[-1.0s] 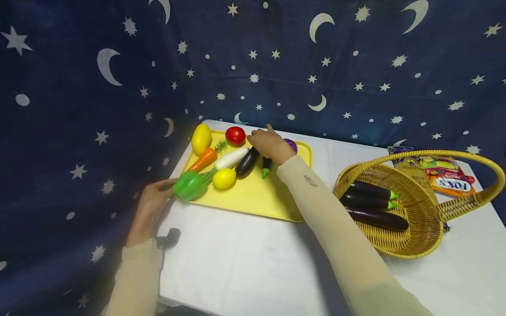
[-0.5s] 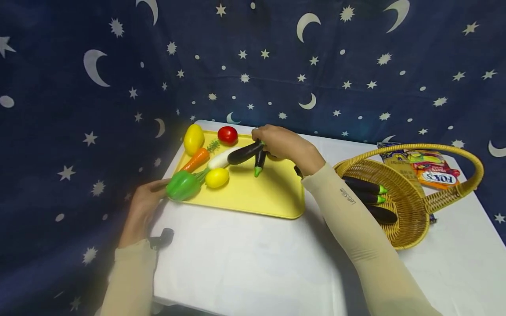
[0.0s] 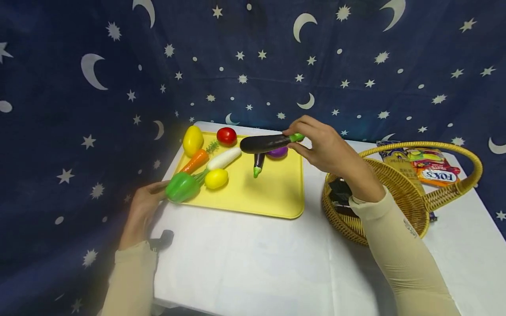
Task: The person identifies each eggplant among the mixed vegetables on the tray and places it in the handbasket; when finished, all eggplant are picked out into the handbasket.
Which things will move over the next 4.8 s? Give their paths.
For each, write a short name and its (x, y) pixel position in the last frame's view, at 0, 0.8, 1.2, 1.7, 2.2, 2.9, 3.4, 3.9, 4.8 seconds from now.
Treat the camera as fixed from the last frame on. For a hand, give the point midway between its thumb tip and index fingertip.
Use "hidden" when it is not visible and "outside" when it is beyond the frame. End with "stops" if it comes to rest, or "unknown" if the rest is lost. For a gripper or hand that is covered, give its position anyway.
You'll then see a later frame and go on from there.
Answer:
dark purple eggplant with green stem: (269, 143) (400, 183) (378, 212) (368, 219) (366, 219) (367, 223) stops
dark purple eggplant with green stem: (259, 159) (259, 159) (259, 159) (259, 159) (259, 159) (259, 159) (259, 159) (259, 159) (258, 147)
right hand: (289, 143) (440, 191) (408, 214) (391, 222) (381, 209) (369, 211) (362, 185) (380, 169) (248, 158)

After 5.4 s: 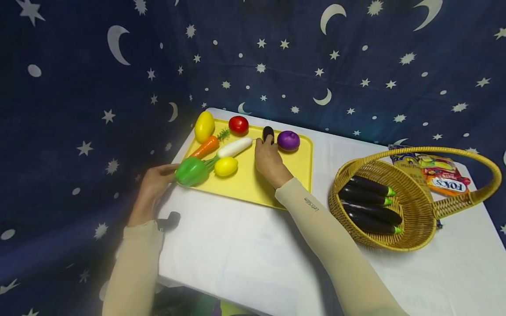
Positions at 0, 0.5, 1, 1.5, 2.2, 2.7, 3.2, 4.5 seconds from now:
dark purple eggplant with green stem: (268, 138) (264, 140) (274, 131) (294, 134) (396, 180) (389, 170) (379, 164) hidden
right hand: (262, 147) (268, 147) (284, 136) (317, 135) (439, 181) (416, 176) (400, 161) unknown

